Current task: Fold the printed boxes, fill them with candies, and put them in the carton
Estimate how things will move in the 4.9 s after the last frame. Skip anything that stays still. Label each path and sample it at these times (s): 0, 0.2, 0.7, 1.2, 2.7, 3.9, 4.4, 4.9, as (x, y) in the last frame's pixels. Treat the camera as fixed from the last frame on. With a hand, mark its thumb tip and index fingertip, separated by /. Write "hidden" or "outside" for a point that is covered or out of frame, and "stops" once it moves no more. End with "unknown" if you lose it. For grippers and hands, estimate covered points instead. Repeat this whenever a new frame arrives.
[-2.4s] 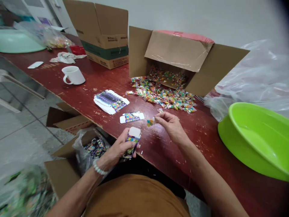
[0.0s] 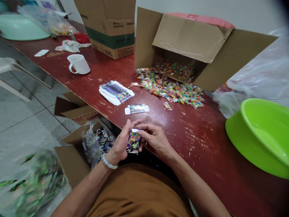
purple printed candy box: (137, 109) (137, 109) (137, 109) (137, 109) (135, 139) (139, 139) (135, 140) (134, 137)
left hand: (131, 120)/(144, 121) (128, 119)/(145, 121) (135, 127)/(140, 121) (135, 132)/(137, 130) (140, 143)/(146, 142) (141, 130)/(141, 128) (135, 122)/(145, 129) (135, 120)/(144, 121)
right hand: (135, 132)/(133, 130) (135, 130)/(136, 131) (130, 152)/(132, 129) (132, 152)/(133, 126) (139, 121)/(139, 121) (142, 126)/(145, 125) (141, 128)/(137, 128) (139, 124)/(138, 128)

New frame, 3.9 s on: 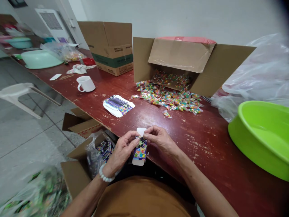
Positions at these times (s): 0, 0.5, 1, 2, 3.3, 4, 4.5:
purple printed candy box: (140, 149) (137, 149) (136, 147) (121, 163) (133, 157) (126, 155) hidden
small candy packet: (167, 114) (167, 114) (167, 114) (140, 146) hidden hidden hidden
left hand: (142, 140)/(142, 137) (136, 132)/(146, 138) (136, 131)/(145, 131) (128, 163)/(131, 157) (130, 135)/(145, 136) (124, 140)/(131, 137) (92, 133)/(91, 129)
right hand: (143, 135)/(145, 134) (142, 137)/(139, 138) (139, 134)/(139, 137) (143, 144)/(141, 143) (135, 144)/(134, 148) (125, 178)/(129, 139) (134, 157)/(134, 140)

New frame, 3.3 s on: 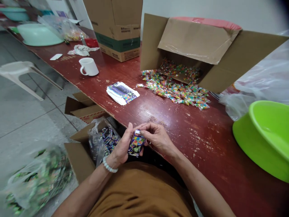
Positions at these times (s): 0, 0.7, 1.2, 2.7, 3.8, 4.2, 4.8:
purple printed candy box: (136, 144) (128, 142) hidden hidden hidden hidden hidden
purple printed candy box: hidden hidden hidden (139, 107) (141, 128) (148, 126) (147, 138)
left hand: (134, 123)/(148, 125) (127, 127)/(134, 125) (94, 118)/(93, 114) (137, 104)/(139, 106) (152, 127)/(148, 131) unknown
right hand: (139, 132)/(137, 135) (127, 162)/(132, 127) (136, 144)/(137, 129) (150, 110)/(155, 105) (148, 123)/(146, 122) (154, 121)/(154, 116) (152, 124)/(153, 129)

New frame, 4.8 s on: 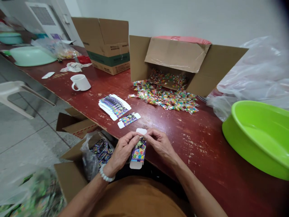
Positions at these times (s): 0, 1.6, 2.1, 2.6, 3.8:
purple printed candy box: (139, 150) (138, 148) (124, 169) (123, 158) (138, 149)
left hand: (141, 137)/(143, 136) (139, 131)/(145, 130) (124, 158)/(125, 157) (128, 159)/(130, 154) (139, 134)/(146, 141)
right hand: (143, 135)/(145, 139) (142, 140)/(141, 142) (181, 105)/(186, 102) (170, 117)/(168, 117) unknown

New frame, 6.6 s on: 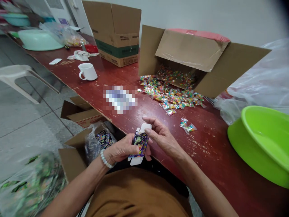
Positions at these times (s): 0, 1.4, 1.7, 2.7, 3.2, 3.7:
purple printed candy box: (139, 145) (144, 145) (140, 145) (140, 144) (120, 171) (143, 146)
small candy packet: (191, 128) (191, 128) (191, 128) (191, 128) (188, 129) (147, 138)
left hand: (141, 152)/(150, 150) (145, 135)/(144, 133) (143, 134)/(138, 124) (146, 136)/(146, 132) (122, 173)/(125, 165) (150, 152)/(149, 142)
right hand: (145, 129)/(143, 121) (149, 130)/(150, 131) (147, 131)/(145, 133) (155, 130)/(152, 126) (189, 125)/(190, 126) (148, 134)/(149, 135)

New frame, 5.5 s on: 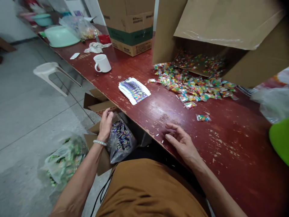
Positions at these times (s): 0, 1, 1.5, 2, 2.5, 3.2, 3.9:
purple printed candy box: hidden (155, 129) (155, 138) (163, 130) (161, 139) (157, 139) (158, 139)
left hand: (113, 111)/(113, 108) (158, 130)/(154, 125) (165, 147)/(165, 145) (165, 132)/(153, 116) (163, 129)/(161, 128) (156, 119)/(166, 122) (160, 121)/(168, 125)
right hand: (165, 134)/(165, 125) (164, 119)/(163, 115) (162, 135)/(164, 116) (170, 123)/(171, 116) (166, 126)/(167, 121) (163, 127)/(162, 127) (165, 127)/(162, 129)

